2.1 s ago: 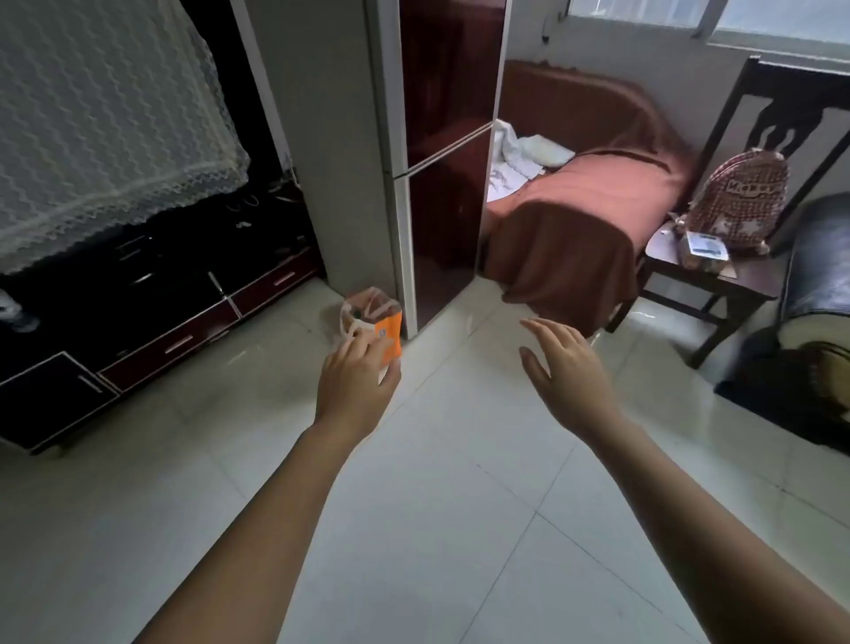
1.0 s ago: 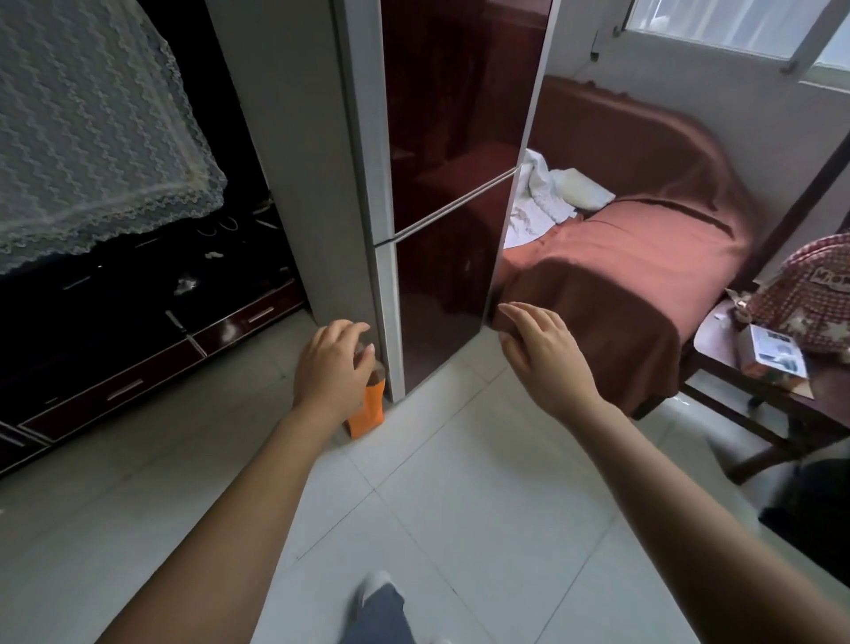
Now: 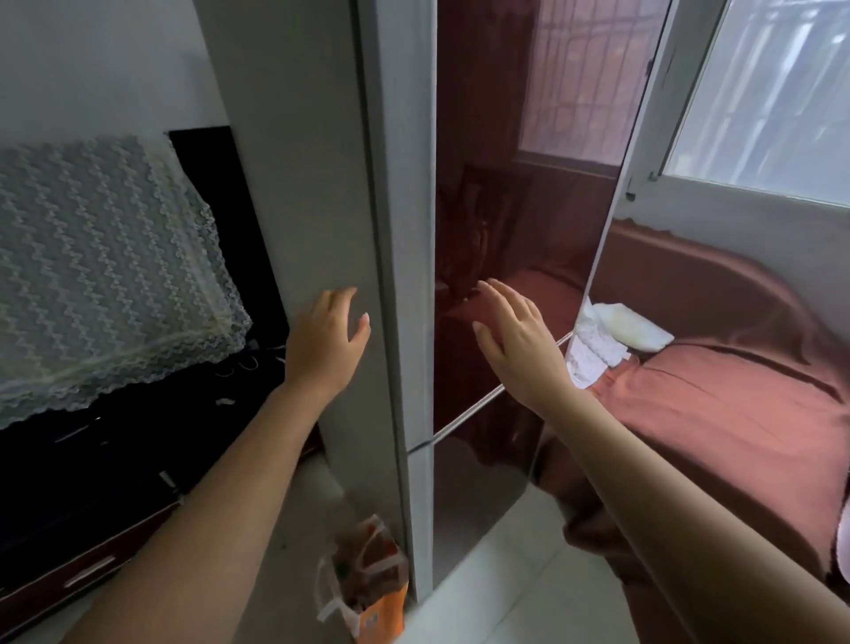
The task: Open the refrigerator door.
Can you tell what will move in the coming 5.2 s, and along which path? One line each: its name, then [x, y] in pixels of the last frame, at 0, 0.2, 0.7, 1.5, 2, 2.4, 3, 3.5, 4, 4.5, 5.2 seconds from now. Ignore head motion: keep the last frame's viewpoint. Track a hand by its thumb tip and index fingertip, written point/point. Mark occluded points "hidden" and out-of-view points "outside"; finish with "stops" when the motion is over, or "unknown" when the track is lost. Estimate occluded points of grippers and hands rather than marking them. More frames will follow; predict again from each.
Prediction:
upper refrigerator door, dark red: [525, 193] [525, 193] [582, 28] [530, 57] [534, 55] [552, 75] [610, 138] [729, 173] [825, 179] outside outside
left hand: [363, 312]/[349, 288] [349, 267]/[337, 241] [350, 236]/[335, 188] [363, 258]/[341, 181] [359, 258]/[340, 181] [366, 256]/[342, 182] [435, 274]/[429, 206] [534, 267]/[551, 181] [656, 272]/[716, 203] [758, 267]/outside outside
right hand: [476, 322]/[483, 283] [471, 264]/[475, 219] [416, 183]/[454, 100] [369, 197]/[455, 95] [371, 197]/[452, 97] [403, 215]/[488, 99] [520, 244]/[608, 138] [735, 277]/[782, 210] outside outside outside

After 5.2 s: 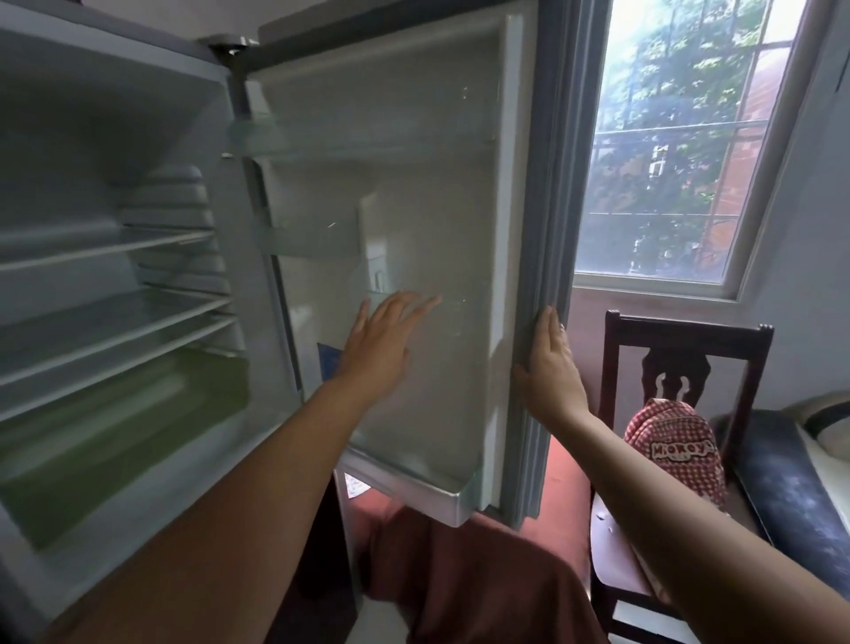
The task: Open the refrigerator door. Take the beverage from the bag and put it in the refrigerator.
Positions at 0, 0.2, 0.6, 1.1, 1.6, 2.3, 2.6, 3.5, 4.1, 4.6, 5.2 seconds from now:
upper refrigerator door, dark red: [405, 259] [412, 260] [413, 260] [422, 271] stops
left hand: [395, 345]/[434, 286] [414, 343]/[444, 285] [421, 345]/[439, 283] [219, 420]/[205, 382] outside outside outside outside outside outside outside
right hand: [524, 366]/[548, 308] [524, 368]/[549, 309] [527, 373]/[533, 328] [368, 425]/[357, 405] [168, 526]/[152, 492] outside outside outside outside outside outside

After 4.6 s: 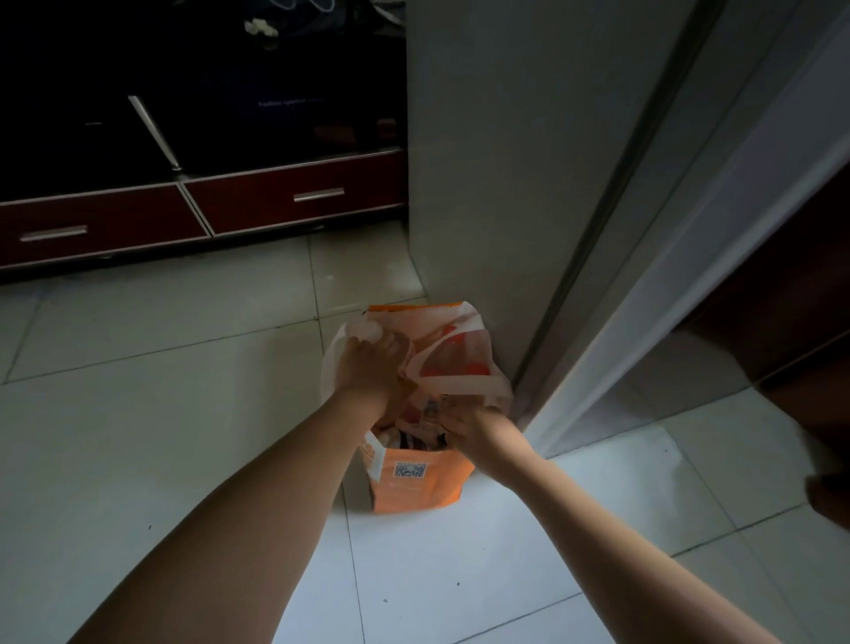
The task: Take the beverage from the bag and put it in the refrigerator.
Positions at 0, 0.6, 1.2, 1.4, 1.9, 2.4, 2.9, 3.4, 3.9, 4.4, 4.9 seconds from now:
water bottle with green cap: [394, 381] [376, 371] [353, 329] [351, 351] [351, 380] [346, 387] [311, 355] hidden hidden hidden hidden
blue Pepsi can: hidden [430, 417] [408, 408] [408, 410] [415, 412] [405, 397] [442, 335] hidden hidden hidden hidden
left hand: [417, 374]/[399, 341] [367, 325]/[354, 313] [338, 279]/[310, 280] [337, 302]/[312, 305] [343, 337]/[317, 339] [340, 339]/[312, 340] [293, 274]/[239, 278] unknown
right hand: [457, 418]/[449, 424] [446, 424]/[442, 419] [417, 404]/[422, 393] [416, 413]/[423, 403] [412, 408]/[420, 384] [401, 414]/[440, 341] [432, 351]/[491, 318] unknown

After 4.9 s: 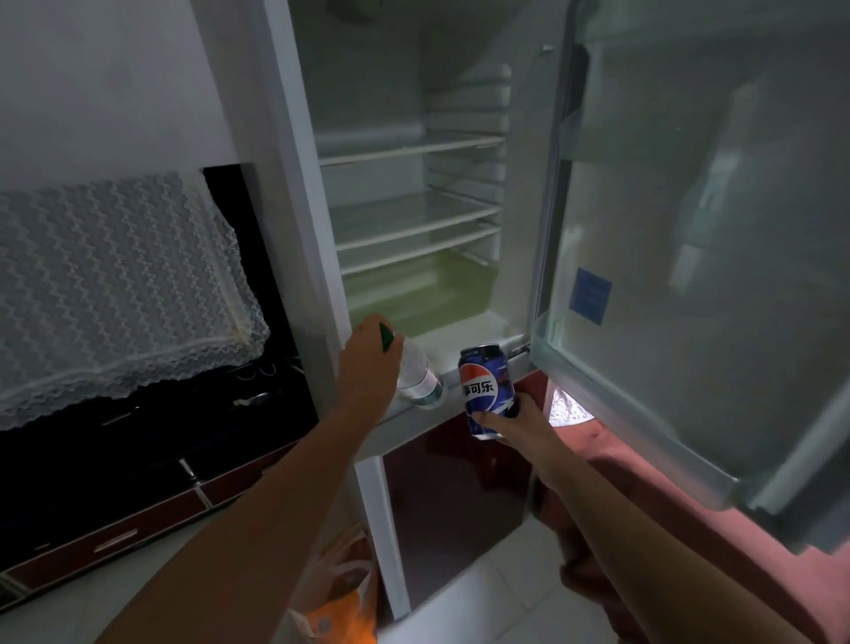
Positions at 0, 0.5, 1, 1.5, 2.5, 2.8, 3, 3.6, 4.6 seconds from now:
water bottle with green cap: [412, 370] [419, 247] [411, 134] [380, 119] [334, 130] [323, 132] [315, 131] stops
blue Pepsi can: [487, 390] [479, 291] [465, 243] [450, 224] [415, 209] [406, 205] [402, 203] [372, 206] [350, 206]
left hand: [396, 332]/[393, 333] [401, 212]/[393, 210] [404, 108]/[392, 103] [386, 101]/[377, 101] [343, 146]/[337, 125] [332, 147]/[325, 125] [323, 148]/[320, 130] [325, 143]/[318, 127] [332, 141]/[319, 128]
right hand: [469, 419]/[487, 402] [471, 318]/[483, 300] [460, 270]/[469, 250] [444, 247]/[454, 227] [410, 232]/[421, 214] [401, 229]/[407, 214] [400, 223]/[406, 202] [372, 227]/[381, 205] [356, 224]/[357, 200]

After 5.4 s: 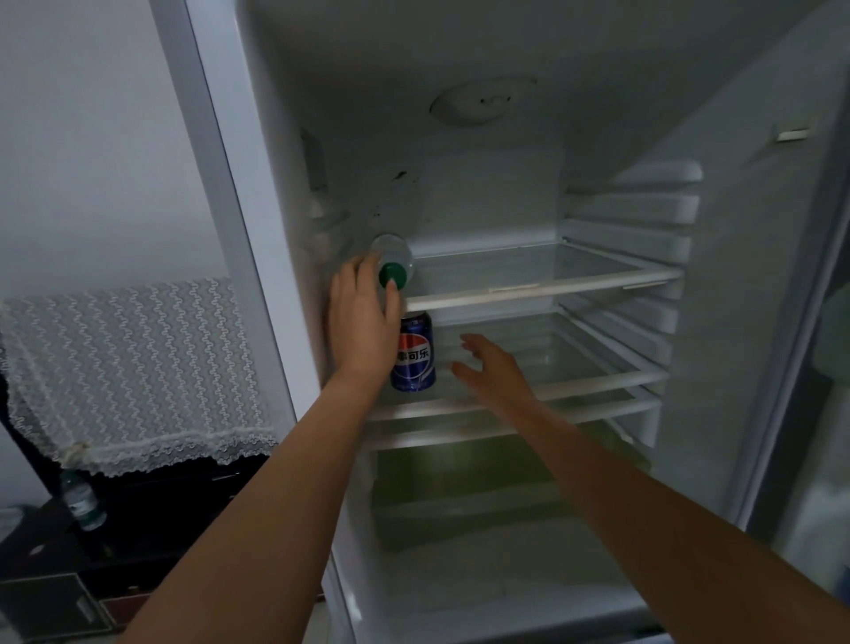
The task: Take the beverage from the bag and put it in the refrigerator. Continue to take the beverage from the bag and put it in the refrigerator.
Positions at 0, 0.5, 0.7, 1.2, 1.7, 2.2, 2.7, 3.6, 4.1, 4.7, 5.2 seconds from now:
left hand: [389, 278]/[375, 251] [411, 353]/[401, 318] [399, 432]/[389, 388] outside outside outside outside outside outside outside outside
right hand: [450, 361]/[461, 330] [498, 384]/[503, 351] [491, 413]/[495, 375] outside/[352, 619] outside outside outside outside outside outside outside

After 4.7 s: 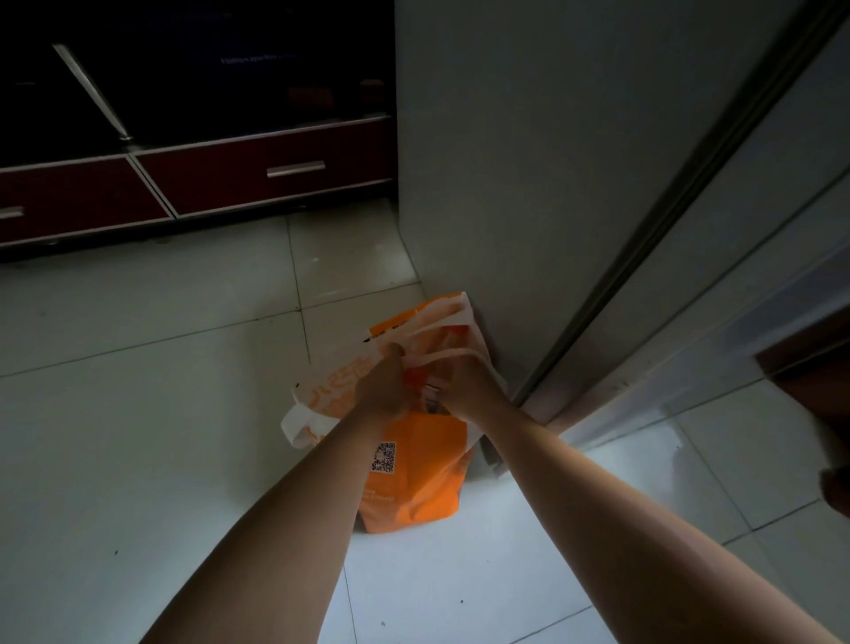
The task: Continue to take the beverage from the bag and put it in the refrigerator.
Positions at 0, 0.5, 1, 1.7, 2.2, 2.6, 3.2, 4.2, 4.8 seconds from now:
water bottle with red cap: [414, 382] [401, 389] [383, 401] [372, 430] [363, 429] [300, 323] hidden hidden hidden
water bottle with red cap: [437, 390] [434, 386] [427, 391] [417, 423] [422, 420] [474, 301] hidden hidden hidden
left hand: [424, 391]/[409, 357] [419, 388]/[388, 321] [402, 404]/[372, 359] [404, 436]/[387, 408] [391, 434]/[373, 403] [346, 316]/[297, 253] unknown
right hand: [429, 381]/[428, 375] [438, 378]/[432, 365] [427, 377]/[428, 374] [400, 445]/[405, 387] [410, 435]/[419, 396] [452, 283]/[469, 227] unknown

